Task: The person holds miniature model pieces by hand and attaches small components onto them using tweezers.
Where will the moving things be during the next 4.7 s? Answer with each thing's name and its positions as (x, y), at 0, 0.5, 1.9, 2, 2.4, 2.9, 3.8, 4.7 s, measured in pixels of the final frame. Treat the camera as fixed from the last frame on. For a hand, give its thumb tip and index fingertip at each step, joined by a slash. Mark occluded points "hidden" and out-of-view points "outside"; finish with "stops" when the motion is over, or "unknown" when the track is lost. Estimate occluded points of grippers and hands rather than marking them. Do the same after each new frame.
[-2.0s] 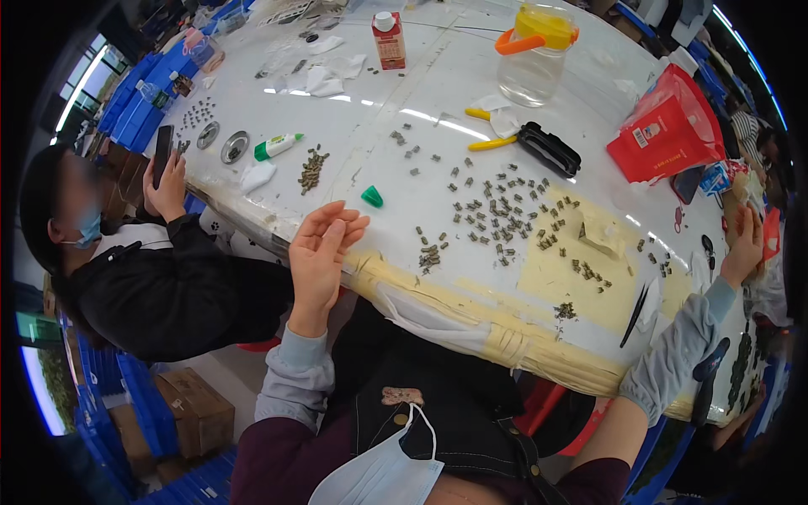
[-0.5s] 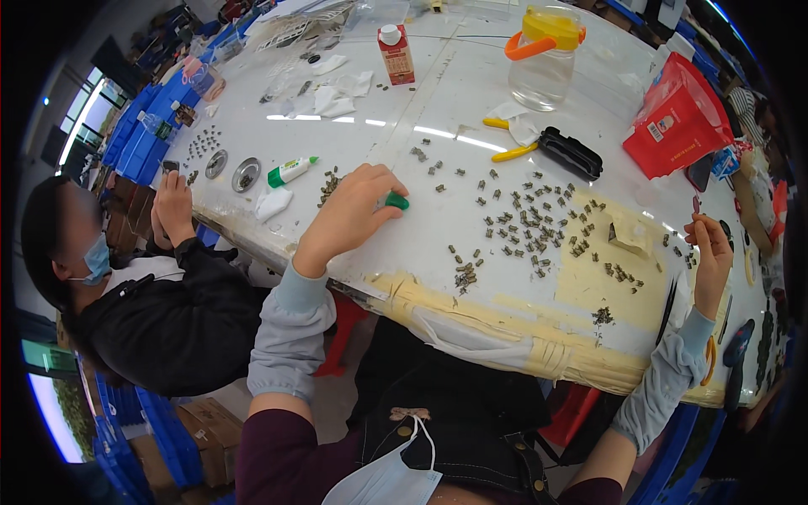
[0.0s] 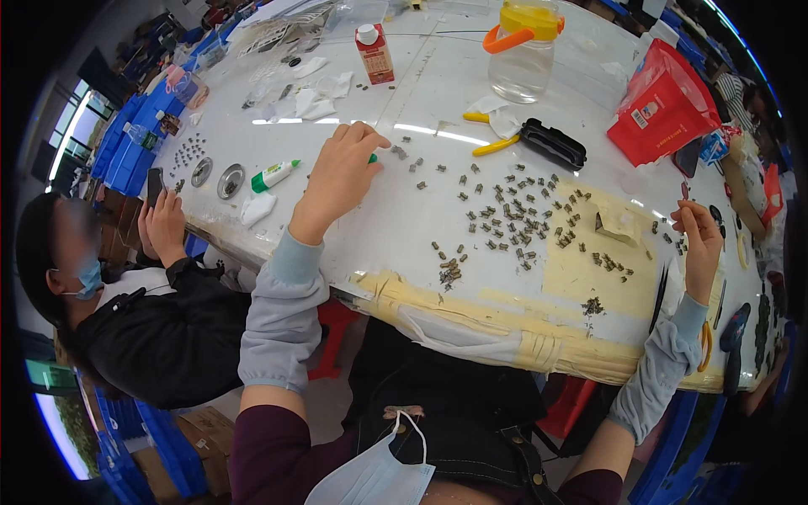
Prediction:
black tweezers: (659, 298) (659, 298) (677, 297) (680, 289) (713, 265) (720, 264) (750, 261) (600, 269)
left hand: (376, 166)/(381, 148) (430, 255)/(434, 242) (525, 247)/(531, 237) (527, 244)/(533, 234) (526, 238)/(531, 228) (525, 239)/(531, 228) (508, 247)/(515, 234) (517, 257)/(528, 235)
right hand: (686, 210)/(679, 203) (691, 215)/(684, 208) (688, 269)/(691, 255) (694, 262)/(695, 251) (722, 240)/(721, 229) (759, 247)/(756, 221) (754, 258)/(727, 227) (557, 264)/(552, 247)

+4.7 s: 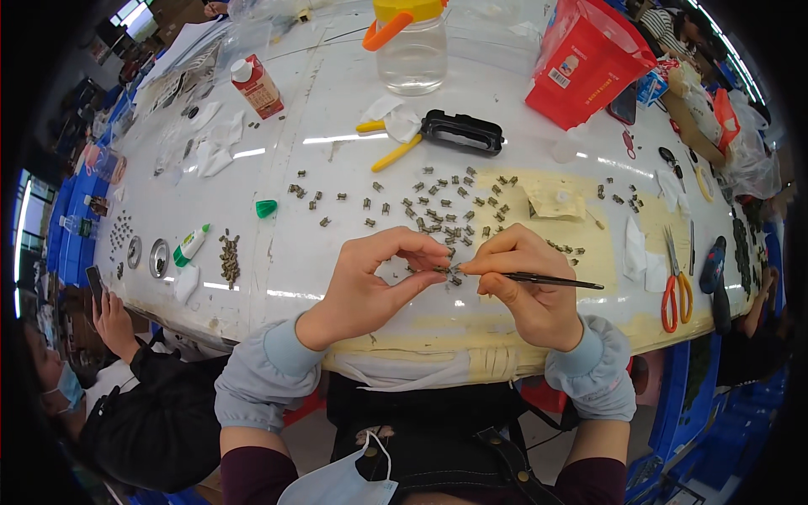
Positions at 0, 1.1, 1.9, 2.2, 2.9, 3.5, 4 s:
black tweezers: (533, 278) (509, 278) (438, 327) (435, 331) (460, 293) (471, 285) (477, 295)
miniature olive model piece: (447, 269) (439, 260) (440, 237) (441, 238) (439, 246) stops
left hand: (437, 278)/(442, 253) (430, 269)/(444, 248) (434, 249)/(441, 229) (437, 251)/(443, 231) (433, 258)/(437, 240) stops
right hand: (481, 281)/(470, 264) (475, 298)/(474, 294) (411, 332)/(397, 319) (407, 335)/(393, 323) (435, 306)/(430, 302) (442, 302)/(439, 297) (449, 321)/(445, 314)

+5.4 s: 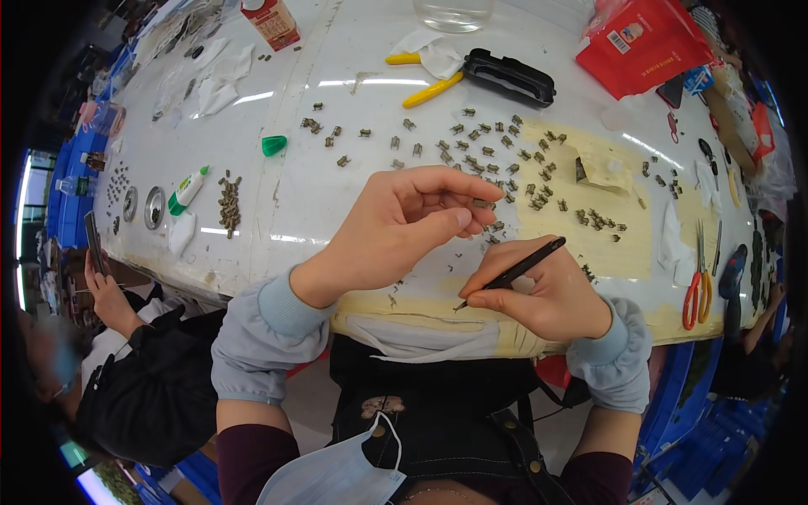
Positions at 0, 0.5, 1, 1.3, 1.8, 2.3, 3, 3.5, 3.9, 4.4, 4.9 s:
black tweezers: (511, 273) (583, 229) (584, 230) (585, 228) (589, 228) (544, 250) (533, 245) (530, 242) (529, 242) (549, 261) (577, 290)
miniature olive model piece: (480, 205) (481, 224) (480, 231) (477, 234) (460, 223) (461, 225) hidden hidden hidden hidden hidden
left hand: (470, 217)/(492, 192) (473, 232)/(494, 208) (476, 241)/(492, 220) (473, 239)/(492, 217) (467, 232)/(500, 203) (464, 233)/(495, 202) (467, 221)/(492, 208) (461, 226)/(492, 206) (468, 223)/(491, 207) (469, 220)/(474, 212) (470, 243)/(472, 217)
right hand: (479, 299)/(476, 294) (550, 238)/(542, 226) (551, 235)/(542, 224) (551, 236)/(541, 222) (555, 234)/(544, 223) (514, 279)/(512, 275) (502, 271)/(505, 267) (503, 266)/(501, 267) (499, 267)/(500, 268) (512, 285)/(508, 279) (531, 316)/(525, 305)

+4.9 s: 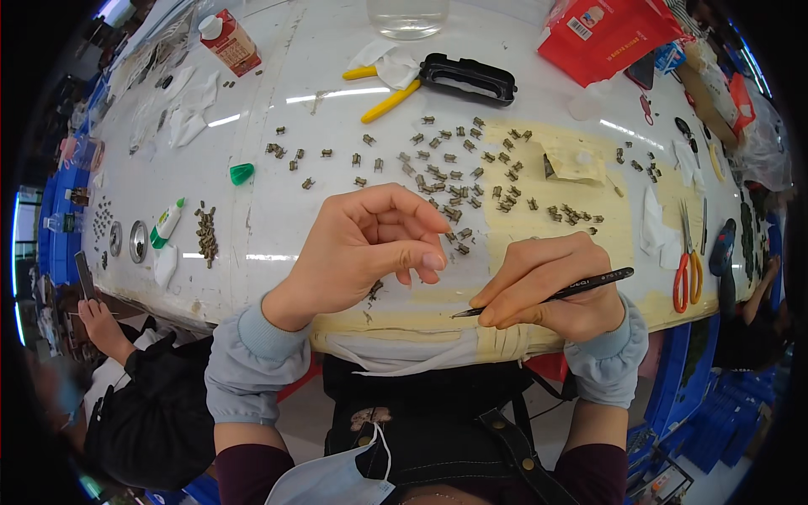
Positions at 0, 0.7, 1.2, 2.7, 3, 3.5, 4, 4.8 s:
black tweezers: (548, 294) (558, 256) (554, 256) (542, 264) (542, 262) (538, 260) (542, 258) (544, 257)
miniature olive model piece: hidden (439, 269) (445, 276) (450, 295) (451, 296) (453, 293) (455, 293) (463, 288)
left hand: (435, 255)/(436, 228) (438, 291)/(450, 241) (441, 287)/(467, 252) (438, 298)/(457, 280) stops
right hand: (503, 323)/(493, 314) (523, 280)/(514, 264) (520, 282)/(511, 266) (509, 293)/(494, 277) (508, 291)/(493, 276) (506, 284)/(493, 272) (511, 279)/(498, 266) (511, 275)/(499, 263)

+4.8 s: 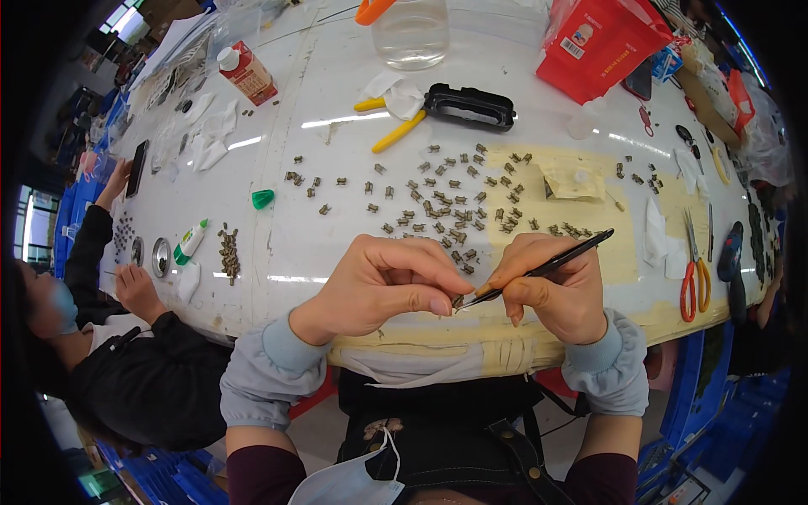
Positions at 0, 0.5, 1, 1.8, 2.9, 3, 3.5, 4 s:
black tweezers: (537, 271) (542, 270) (591, 239) (603, 262) (549, 292) (545, 293) (542, 291) (538, 283)
miniature olive model piece: (464, 303) (468, 300) (469, 282) (442, 275) (459, 256) stops
right hand: (506, 289)/(495, 279) (522, 286)/(509, 277) (604, 223)/(570, 245) (580, 276)/(577, 270) (511, 303)/(498, 292) (507, 305)/(492, 295) (497, 304)/(488, 289) (490, 285)/(482, 271)

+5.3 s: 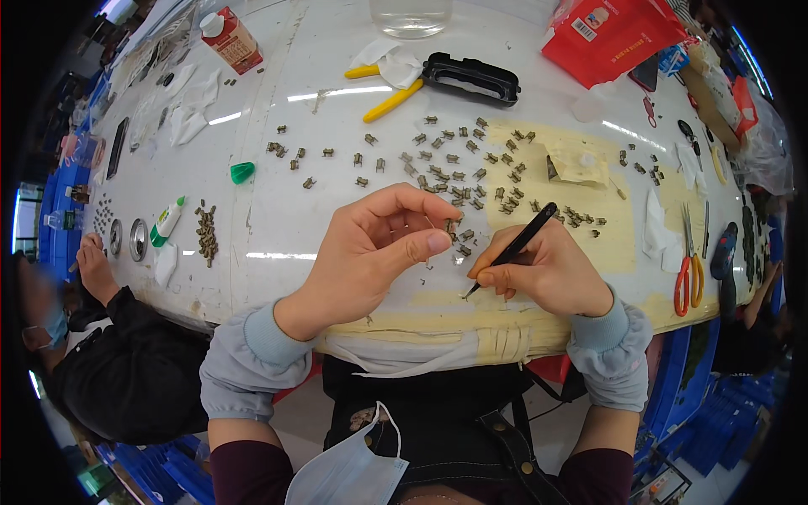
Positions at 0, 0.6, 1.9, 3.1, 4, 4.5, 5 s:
black tweezers: (511, 250) (514, 248) (562, 259) (562, 255) stops
miniature olive model piece: (452, 229) (452, 229) hidden (469, 290) (467, 284) stops
right hand: (484, 278)/(478, 275) (485, 276)/(480, 271) (535, 285)/(527, 267) (532, 276)/(521, 260) (527, 272)/(518, 255) stops

